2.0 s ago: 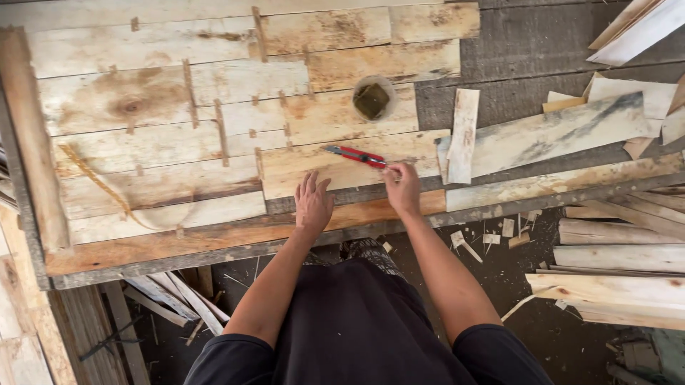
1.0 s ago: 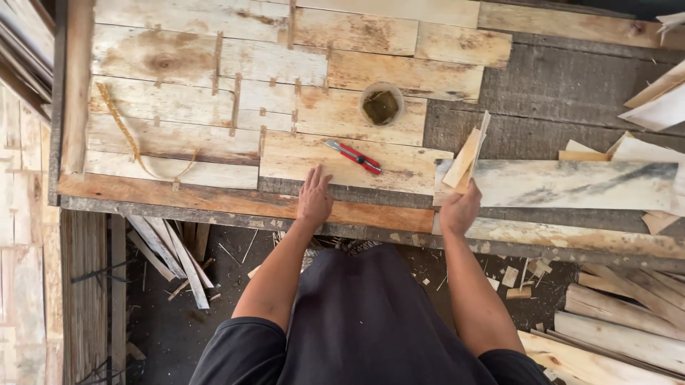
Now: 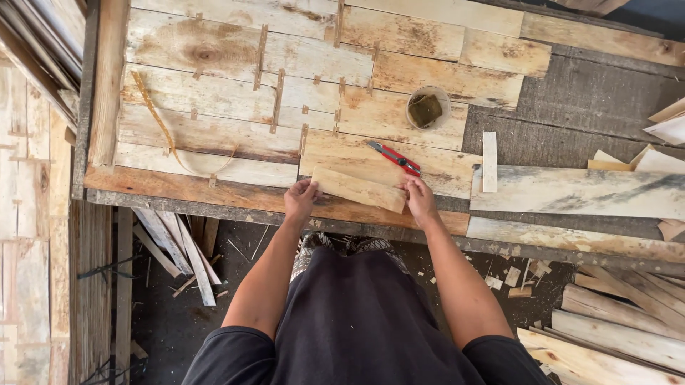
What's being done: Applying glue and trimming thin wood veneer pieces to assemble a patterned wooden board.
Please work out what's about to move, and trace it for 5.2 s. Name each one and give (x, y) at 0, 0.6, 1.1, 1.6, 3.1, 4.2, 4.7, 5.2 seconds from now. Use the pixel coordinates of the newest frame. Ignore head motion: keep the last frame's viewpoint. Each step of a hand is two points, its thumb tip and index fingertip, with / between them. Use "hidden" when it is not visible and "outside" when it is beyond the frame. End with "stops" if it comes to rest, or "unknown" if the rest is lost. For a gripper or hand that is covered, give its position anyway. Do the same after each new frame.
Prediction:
red utility knife: (395, 157) (395, 157) (395, 157) (389, 154) (371, 120) (368, 117) (367, 119) (367, 124)
pale tan veneer strip: (359, 189) (355, 180) (353, 150) (356, 138) (354, 127) stops
left hand: (316, 182)/(317, 181) (314, 177)/(314, 172) (354, 174)/(341, 155) (348, 164)/(346, 142) (354, 169)/(357, 139) stops
right hand: (407, 181)/(400, 174) (399, 192)/(399, 186) (371, 192)/(375, 187) (394, 168)/(403, 147) (365, 130)/(379, 106) (365, 136)/(376, 105) (362, 137)/(376, 108) (359, 137)/(375, 112)

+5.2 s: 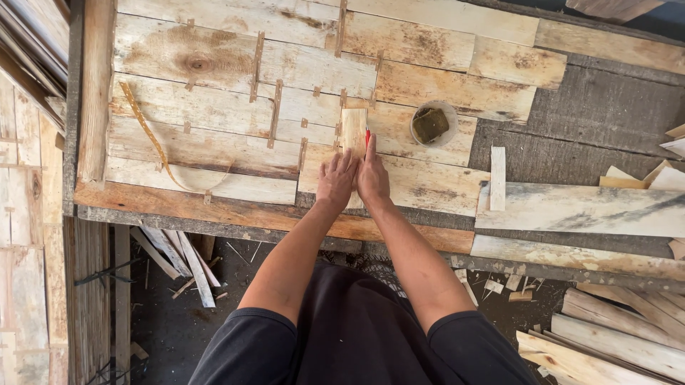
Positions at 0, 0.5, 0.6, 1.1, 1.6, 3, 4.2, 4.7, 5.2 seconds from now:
red utility knife: (367, 139) (368, 146) (368, 147) (368, 153) (369, 164) (379, 174) (371, 154) (371, 160) (371, 167)
right hand: (360, 160)/(377, 134) (361, 170)/(378, 141) (361, 172)/(378, 143) (363, 178)/(380, 150) (363, 188)/(379, 158) (374, 192)/(390, 166) (367, 170)/(382, 145) (366, 180)/(381, 154) (364, 187)/(380, 160)

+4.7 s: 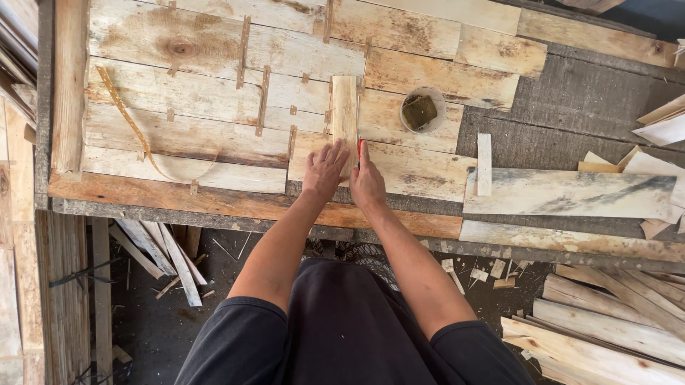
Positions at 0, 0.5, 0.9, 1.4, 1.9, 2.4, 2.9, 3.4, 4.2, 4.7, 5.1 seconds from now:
red utility knife: (360, 149) (360, 155) (359, 158) (360, 167) (360, 177) (360, 186) (370, 195) (399, 164) (398, 166) (401, 167) (403, 176)
pale tan veneer strip: (345, 126) (345, 127) (345, 127) (346, 125) (345, 126) (346, 126) (347, 126) (347, 123) (354, 127) (351, 145) (338, 173)
left hand: (344, 180)/(348, 149) (346, 181)/(348, 150) (348, 180)/(348, 150) (343, 181)/(349, 148) (343, 180)/(348, 149) (344, 179)/(349, 149) (345, 179)/(349, 148) (343, 155)/(333, 137) (363, 159)/(334, 144) (355, 164)/(351, 161) (350, 196)/(346, 199)
right hand: (355, 169)/(369, 141) (354, 176)/(369, 148) (355, 181)/(369, 154) (355, 187)/(368, 160) (354, 197)/(368, 169) (356, 207)/(369, 179) (367, 216)/(379, 189) (400, 181)/(407, 179) (394, 190)/(404, 170) (388, 186)/(395, 171) (370, 202)/(376, 168)

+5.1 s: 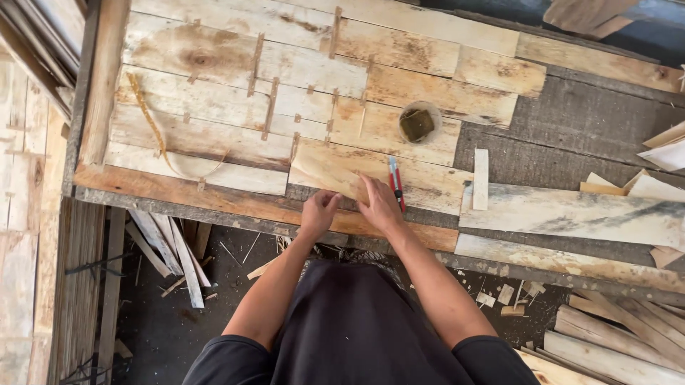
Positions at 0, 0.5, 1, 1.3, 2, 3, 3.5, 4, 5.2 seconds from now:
pale tan veneer strip: (331, 174) (316, 206) (313, 175) (316, 179) (333, 188) (332, 191) stops
left hand: (341, 197)/(339, 200) (280, 180)/(277, 177) (315, 203)/(311, 202) (319, 209)/(314, 208) (309, 222)/(309, 195) stops
right hand: (359, 204)/(366, 171) (348, 221)/(343, 194) (330, 211)/(338, 203) (353, 206)/(351, 199) (378, 194)/(374, 186) (377, 197)/(372, 189) (375, 198)/(368, 188) (360, 210)/(366, 189) (345, 188)/(346, 185)

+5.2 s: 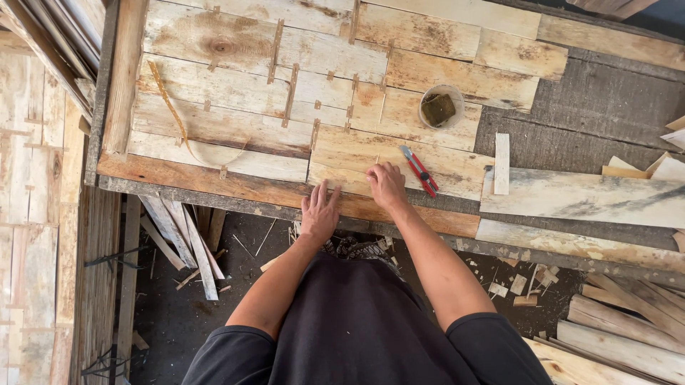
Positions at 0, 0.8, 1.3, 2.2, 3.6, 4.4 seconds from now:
right hand: (368, 177)/(369, 175) (372, 176)/(366, 174) (366, 179)/(367, 175) (413, 178)/(426, 164) (397, 185)/(402, 182) (419, 175)/(426, 163)

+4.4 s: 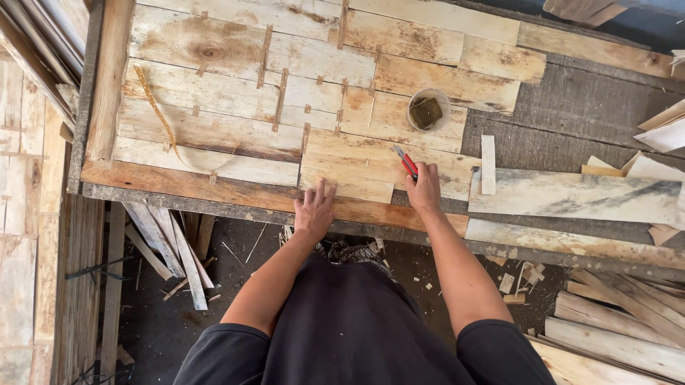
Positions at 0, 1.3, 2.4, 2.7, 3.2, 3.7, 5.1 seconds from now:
red utility knife: (408, 164) (320, 177) (317, 176) (318, 175) (317, 174) (318, 175) (339, 179)
right hand: (408, 176)/(415, 164) (334, 189)/(319, 170) (332, 186)/(315, 170) (331, 187)/(315, 172) (332, 184)/(314, 170) (334, 185)/(318, 171) (354, 191)/(338, 176)

